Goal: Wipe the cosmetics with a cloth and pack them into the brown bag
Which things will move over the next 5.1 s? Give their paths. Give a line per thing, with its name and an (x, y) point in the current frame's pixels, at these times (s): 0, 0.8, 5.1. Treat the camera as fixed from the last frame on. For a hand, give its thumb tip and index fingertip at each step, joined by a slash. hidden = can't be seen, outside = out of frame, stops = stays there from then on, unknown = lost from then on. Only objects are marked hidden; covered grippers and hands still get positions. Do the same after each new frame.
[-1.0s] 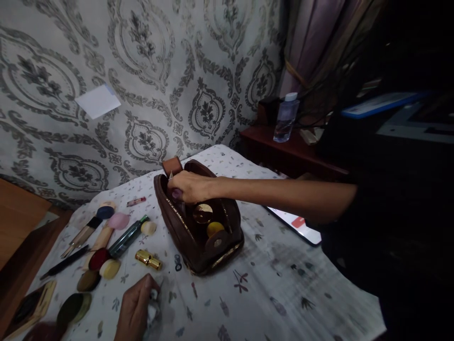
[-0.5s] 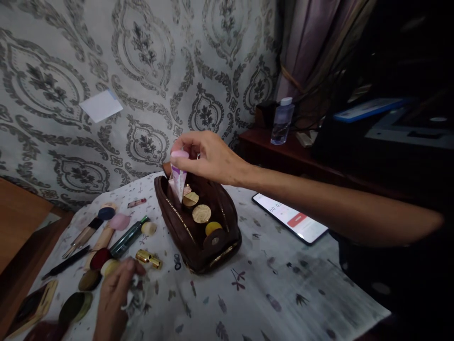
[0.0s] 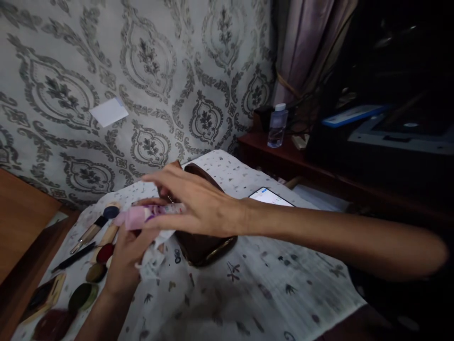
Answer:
pink cosmetic tube: (150, 216) (179, 196) (178, 184)
white wiping cloth: (151, 260) (143, 281) (160, 278)
left hand: (156, 216)/(154, 224) (151, 245)/(152, 244) (164, 261)/(168, 266)
right hand: (144, 222)/(141, 191) (180, 188)/(172, 187) (176, 192)/(179, 190)

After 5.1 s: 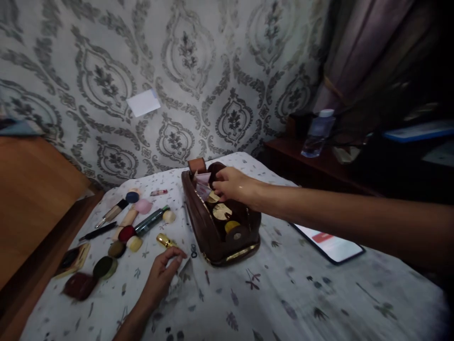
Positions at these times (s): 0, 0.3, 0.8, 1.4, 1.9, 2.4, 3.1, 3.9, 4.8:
white wiping cloth: (177, 270) (168, 276) (125, 250) (118, 213) (119, 212) (139, 263) (153, 281) (144, 286) (90, 265)
foundation bottle with black cap: (116, 210) (116, 210) (116, 210) (115, 210) (116, 209) (140, 245) (163, 268) (154, 272) (156, 274)
left hand: (183, 255)/(184, 260) (175, 256)/(178, 262) (127, 241)/(133, 253) (113, 208)/(109, 206) (116, 214)/(112, 212) (129, 264)/(131, 245) (148, 284)/(157, 262) (132, 293)/(141, 267) (80, 270)/(85, 273)
right hand: (205, 189)/(208, 188) (191, 229)/(200, 241) (141, 266)/(155, 278) (148, 269)/(157, 275) (153, 271)/(158, 278) (151, 267)/(154, 253) (156, 281)/(156, 254) (155, 274)/(156, 262) (161, 279)/(155, 269)

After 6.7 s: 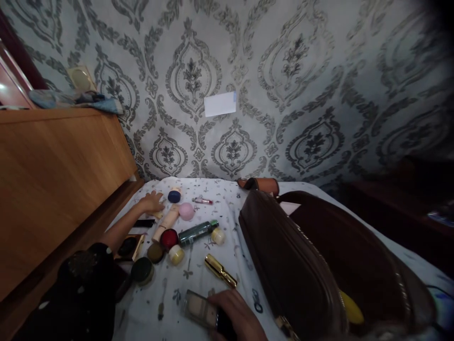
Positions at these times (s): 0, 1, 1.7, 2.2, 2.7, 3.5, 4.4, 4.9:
foundation bottle with black cap: (209, 314) hidden outside stops
left hand: (163, 202)/(162, 196) outside/(196, 309) outside outside outside outside outside outside
right hand: (219, 330)/(205, 305) outside/(193, 321) outside outside outside outside outside outside

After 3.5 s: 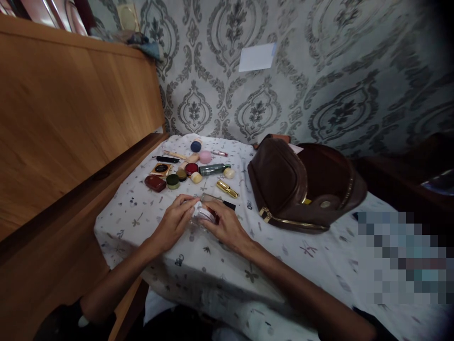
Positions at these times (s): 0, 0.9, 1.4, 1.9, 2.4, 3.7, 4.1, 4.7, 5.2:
white wiping cloth: (197, 207) (205, 213) (196, 220) (209, 212) (205, 216) (208, 222) (206, 217) (206, 220) (204, 209)
round pink powder jar with rose-gold rim: (206, 214) (214, 219) (215, 217) (217, 217) (216, 217) (225, 216) (217, 223) (222, 223) (220, 208)
left hand: (194, 208)/(204, 199) (203, 218)/(213, 212) (197, 222)/(202, 217) (205, 220)/(216, 215) (199, 224)/(208, 216) (202, 229)/(210, 224) (200, 226)/(210, 220) (202, 228)/(208, 221) (204, 224)/(208, 204)
right hand: (200, 219)/(199, 212) (204, 224)/(204, 212) (210, 221)/(212, 214) (210, 223)/(209, 212) (215, 223)/(215, 215) (221, 221)/(218, 210) (214, 230)/(206, 209) (215, 223)/(214, 218) (224, 201)/(216, 200)

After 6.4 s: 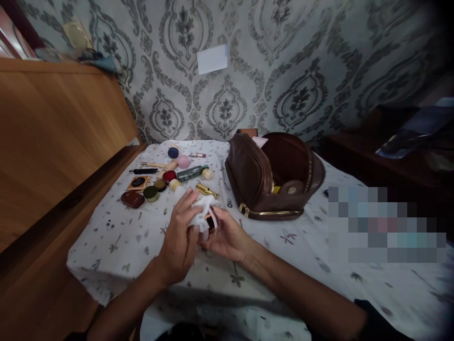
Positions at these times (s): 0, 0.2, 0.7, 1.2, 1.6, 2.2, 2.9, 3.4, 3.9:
white wiping cloth: (201, 214) (193, 201) (202, 216) (180, 215) (176, 212) (187, 209) (198, 213) (186, 209) (206, 191)
round pink powder jar with rose-gold rim: (209, 222) (202, 215) (205, 217) (196, 206) (191, 213) (197, 212) (199, 215) (203, 202) (230, 184)
left hand: (196, 225)/(203, 206) (187, 213)/(192, 190) (191, 230)/(205, 206) (174, 209)/(180, 196) (171, 208)/(177, 198) (183, 217)/(185, 198) (193, 212)/(199, 192) (191, 200)/(193, 189) (210, 192)/(210, 171)
right hand: (205, 205)/(193, 214) (207, 202)/(195, 204) (205, 207)/(195, 203) (206, 204)/(201, 195) (192, 225)/(191, 199) (200, 203)/(188, 205) (200, 201)/(180, 210) (217, 186)/(191, 205) (251, 187)/(236, 179)

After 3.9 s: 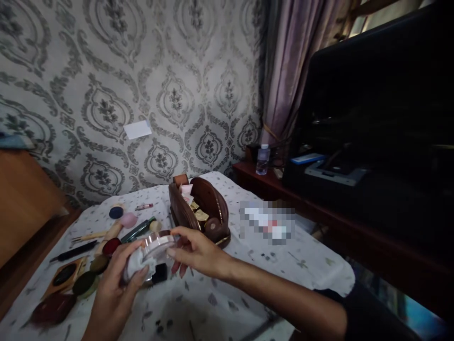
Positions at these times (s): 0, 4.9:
left hand: (142, 264)/(141, 240) (157, 267)/(161, 253)

